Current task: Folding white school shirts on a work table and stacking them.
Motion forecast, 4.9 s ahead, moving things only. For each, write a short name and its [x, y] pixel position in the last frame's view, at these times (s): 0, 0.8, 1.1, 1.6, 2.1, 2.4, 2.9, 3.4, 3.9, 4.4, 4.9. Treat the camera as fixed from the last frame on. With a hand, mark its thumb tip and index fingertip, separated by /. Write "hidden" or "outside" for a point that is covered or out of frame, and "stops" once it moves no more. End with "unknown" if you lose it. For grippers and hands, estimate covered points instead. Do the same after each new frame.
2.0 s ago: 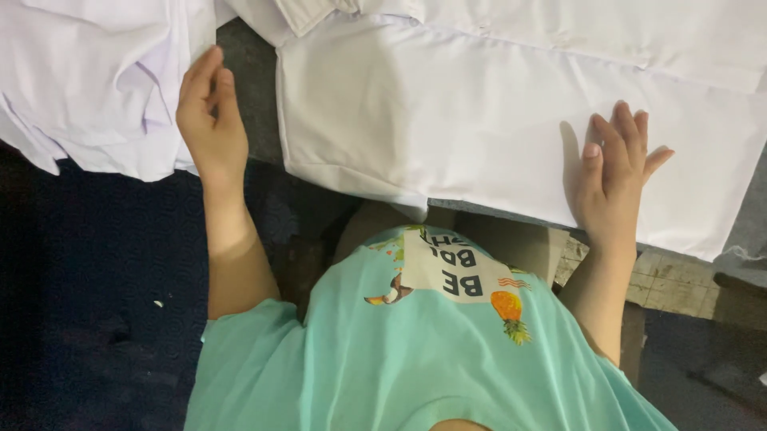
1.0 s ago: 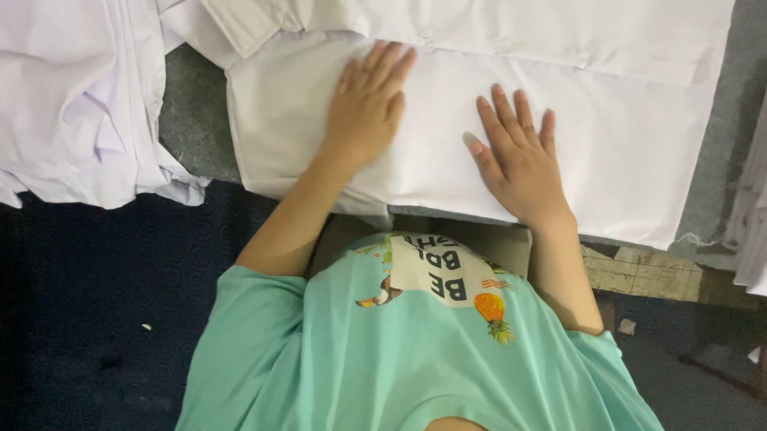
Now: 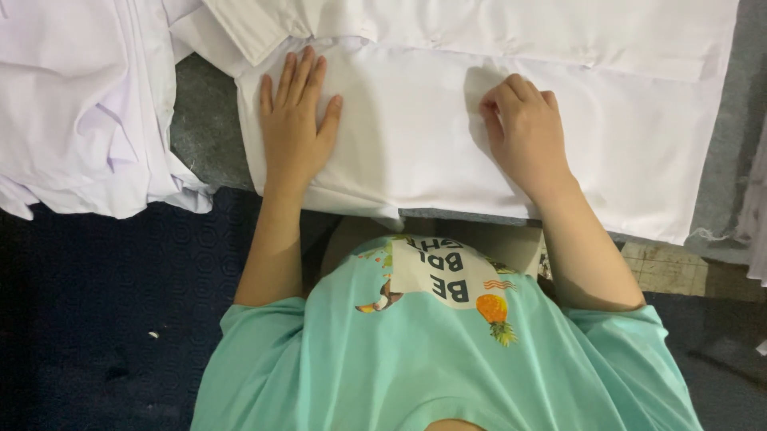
left hand: [337, 99]/[323, 59] [335, 102]/[324, 69] [437, 150]/[434, 110] [461, 176]/[460, 118] [302, 118]/[272, 78] [246, 124]/[227, 106] [237, 130]/[234, 149] [246, 137]/[235, 150] [357, 121]/[362, 111] [386, 104]/[369, 58] [319, 89]/[295, 47]
right hand: [492, 110]/[490, 111] [756, 172]/[740, 162] [549, 128]/[570, 116] [481, 111]/[483, 113] [749, 173]/[740, 158] [687, 187]/[701, 194] [675, 211]/[676, 244] [668, 215]/[669, 244] [621, 151]/[622, 149] [514, 121]/[532, 76] [649, 111]/[687, 79]

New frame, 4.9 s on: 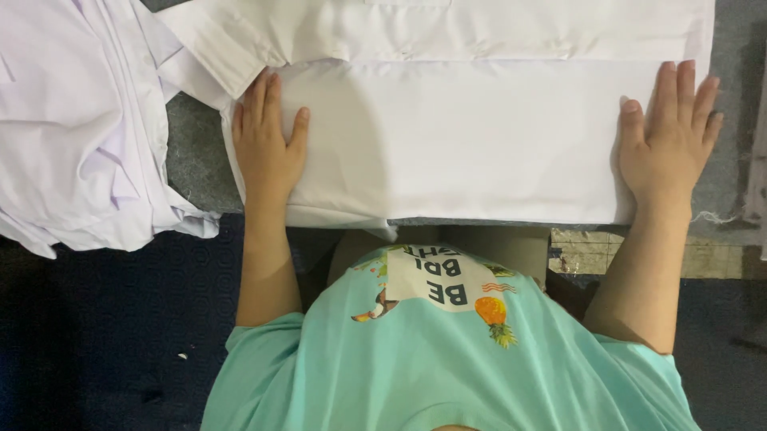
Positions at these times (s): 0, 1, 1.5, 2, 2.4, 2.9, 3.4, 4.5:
left hand: [304, 113]/[277, 77] [202, 44]/[180, 14] [200, 47]/[165, 13] unknown
right hand: [631, 100]/[670, 62] [692, 52]/[716, 43] [700, 47]/[718, 38] outside outside outside outside outside

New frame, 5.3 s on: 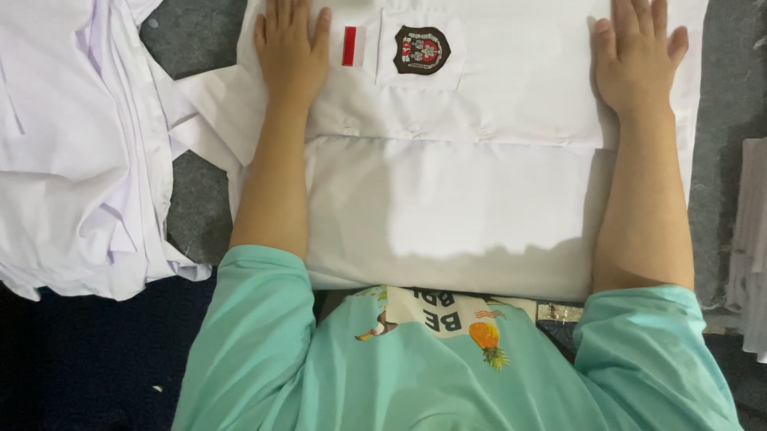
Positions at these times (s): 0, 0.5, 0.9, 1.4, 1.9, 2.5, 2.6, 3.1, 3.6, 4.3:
white school shirt with crest and red flag patch: [461, 141] [461, 141] [461, 141] [461, 141] [461, 141] [467, 130] [463, 129] [463, 125] [469, 125] [456, 129]
left hand: [326, 15]/outside [297, 9]/outside [308, 6]/outside [314, 7]/outside [313, 7]/outside [303, 1]/outside stops
right hand: [605, 22]/outside [656, 18]/outside [657, 19]/outside [349, 51]/[363, 1] outside outside outside outside outside outside

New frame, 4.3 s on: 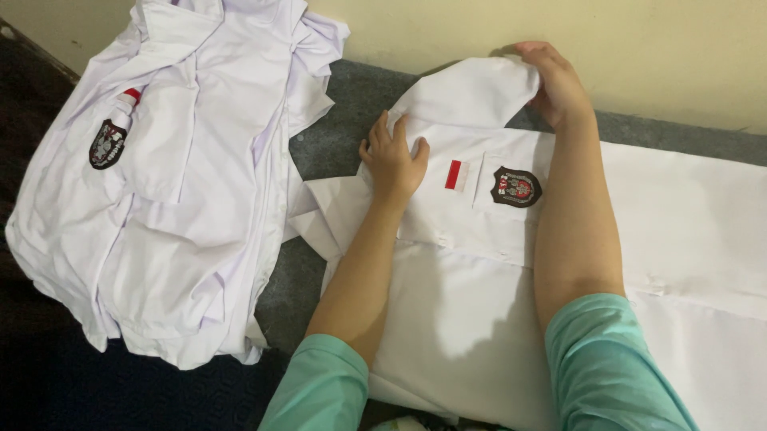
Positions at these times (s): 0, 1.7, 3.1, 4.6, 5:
white school shirt with crest and red flag patch: [563, 269] [562, 267] [566, 293] [543, 282] [543, 281]
left hand: [419, 143]/[406, 121] [403, 117]/[397, 105] [397, 218]/[414, 195] [364, 208]/[397, 205] [387, 218]/[397, 212]

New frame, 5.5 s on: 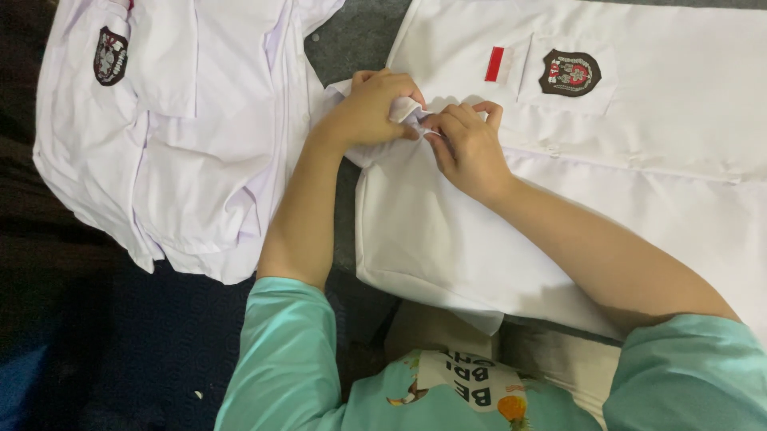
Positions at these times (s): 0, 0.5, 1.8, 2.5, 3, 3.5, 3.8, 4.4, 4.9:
left hand: [418, 139]/[420, 113] [422, 129]/[421, 112] [430, 109]/[427, 111] [421, 127]/[422, 123] [431, 130]/[423, 129] [424, 131]/[422, 126] [421, 130]/[414, 129] [424, 140]/[407, 122] [422, 110]/[422, 120]
right hand: [432, 131]/[425, 129] [425, 126]/[430, 127] [431, 120]/[444, 128] [430, 120]/[440, 124] [444, 120]/[442, 128] [433, 122]/[439, 125] [439, 122]/[438, 125] [434, 119]/[434, 124] [446, 114]/[431, 123]

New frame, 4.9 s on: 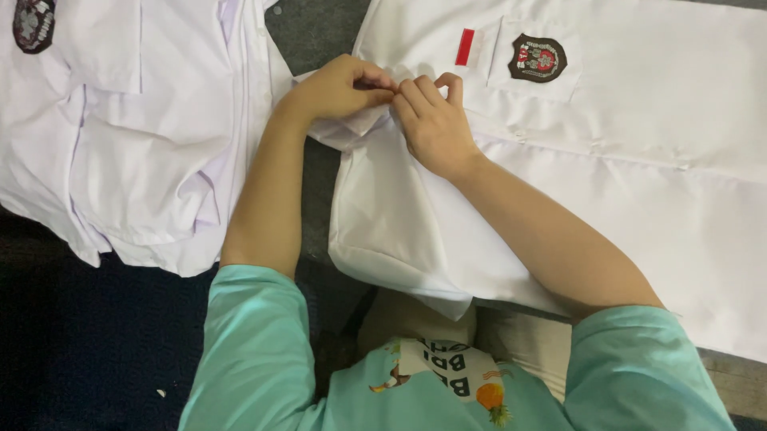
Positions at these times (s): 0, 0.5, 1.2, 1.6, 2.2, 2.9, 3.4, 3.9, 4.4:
left hand: [393, 93]/[393, 104] [396, 88]/[386, 105] [394, 91]/[392, 100] [377, 63]/[376, 73] [340, 60]/[309, 92] [320, 91]/[323, 57] [311, 99]/[329, 71] [313, 96]/[341, 56] [312, 101]/[337, 94]
right hand: [418, 98]/[403, 107] [414, 95]/[401, 106] [400, 95]/[395, 106] [390, 104]/[399, 97] [393, 123]/[406, 124] [411, 127]/[405, 105] [425, 117]/[413, 114] [441, 128]/[440, 128] [456, 128]/[456, 129]

